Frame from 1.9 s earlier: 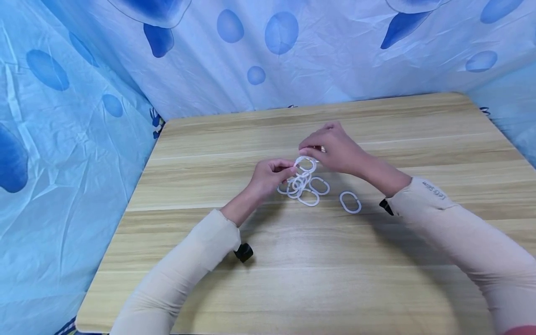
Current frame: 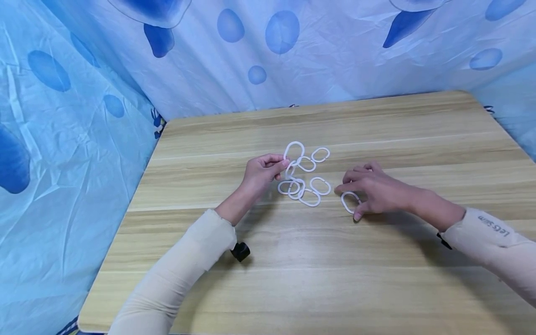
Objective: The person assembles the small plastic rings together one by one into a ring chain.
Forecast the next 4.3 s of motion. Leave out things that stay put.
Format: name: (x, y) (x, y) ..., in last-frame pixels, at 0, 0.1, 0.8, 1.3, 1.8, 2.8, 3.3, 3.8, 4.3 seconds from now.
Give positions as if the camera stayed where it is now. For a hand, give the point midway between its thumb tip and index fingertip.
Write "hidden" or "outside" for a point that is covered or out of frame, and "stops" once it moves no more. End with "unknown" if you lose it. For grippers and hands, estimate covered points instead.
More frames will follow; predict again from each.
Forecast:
white plastic ring: (352, 202) (352, 202) (352, 200) (349, 200) (343, 188) (319, 155) (310, 152) (305, 154) (305, 148)
right hand: (342, 208) (343, 207) (344, 207) (344, 204) (334, 189) (316, 150) (308, 144) (306, 145) (306, 141)

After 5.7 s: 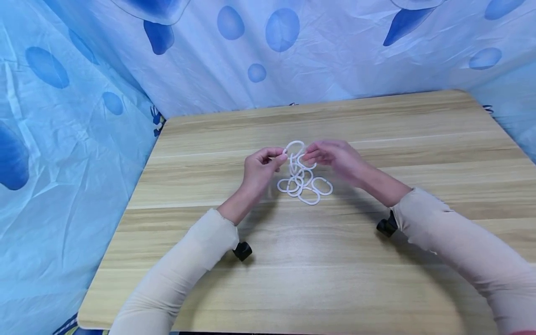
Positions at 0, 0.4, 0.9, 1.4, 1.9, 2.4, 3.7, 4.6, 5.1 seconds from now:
white plastic ring: (319, 154) (319, 154) (319, 154) (319, 154) (319, 153) (319, 154) (314, 156) (317, 138) (308, 130)
right hand: (306, 146) (332, 137) (325, 143) (318, 147) (313, 152) (313, 154) (316, 158) (313, 138) (303, 130)

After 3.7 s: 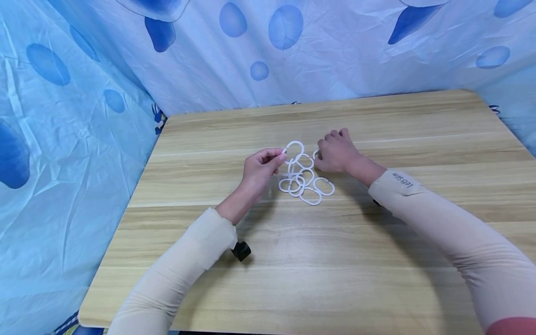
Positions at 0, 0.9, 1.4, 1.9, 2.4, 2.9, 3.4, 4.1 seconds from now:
white plastic ring: (317, 156) (321, 138) (312, 131) (298, 139) (295, 148) (294, 149) (293, 154) (289, 147)
right hand: (319, 158) (315, 137) (306, 130) (292, 137) (288, 148) (289, 148) (286, 154) (305, 133)

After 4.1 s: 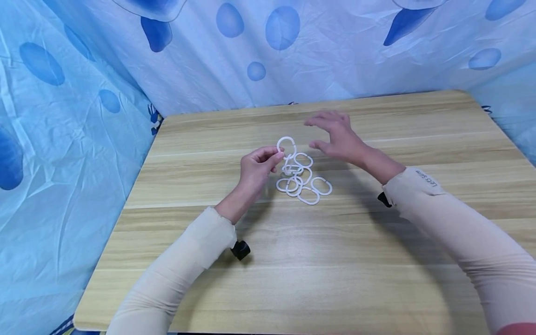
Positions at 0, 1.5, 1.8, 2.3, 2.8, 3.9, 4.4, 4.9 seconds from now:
white plastic ring: (303, 160) (303, 160) (304, 160) (307, 160) (309, 163) (311, 139) (305, 137) (301, 140)
right hand: (303, 133) (299, 159) (297, 160) (300, 160) (302, 162) (305, 139) (299, 134) (295, 136)

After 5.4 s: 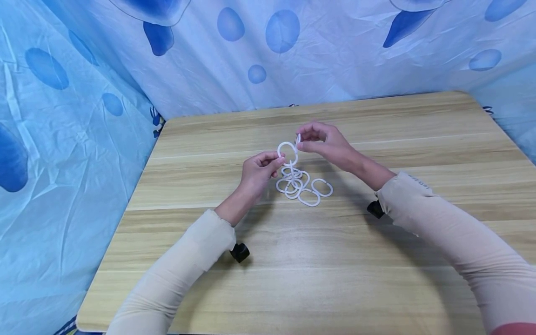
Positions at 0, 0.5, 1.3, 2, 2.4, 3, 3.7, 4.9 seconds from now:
white plastic ring: (298, 141) (294, 145) (291, 146) (289, 150) stops
right hand: (293, 139) (289, 141) (288, 141) (290, 145) (312, 148) (315, 173) (315, 193) (321, 192)

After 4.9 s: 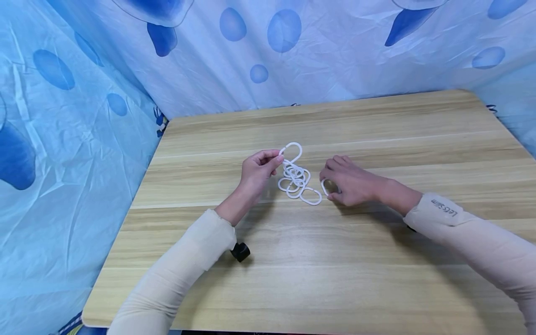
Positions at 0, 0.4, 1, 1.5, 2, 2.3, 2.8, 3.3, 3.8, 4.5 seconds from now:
white plastic ring: (328, 188) (328, 188) (323, 166) (313, 151) (307, 142) (297, 141) (291, 153) (288, 157) (286, 157) (283, 151)
right hand: (322, 190) (322, 190) (316, 168) (308, 151) (302, 142) (292, 141) (286, 152) (283, 157) (283, 158) (309, 175)

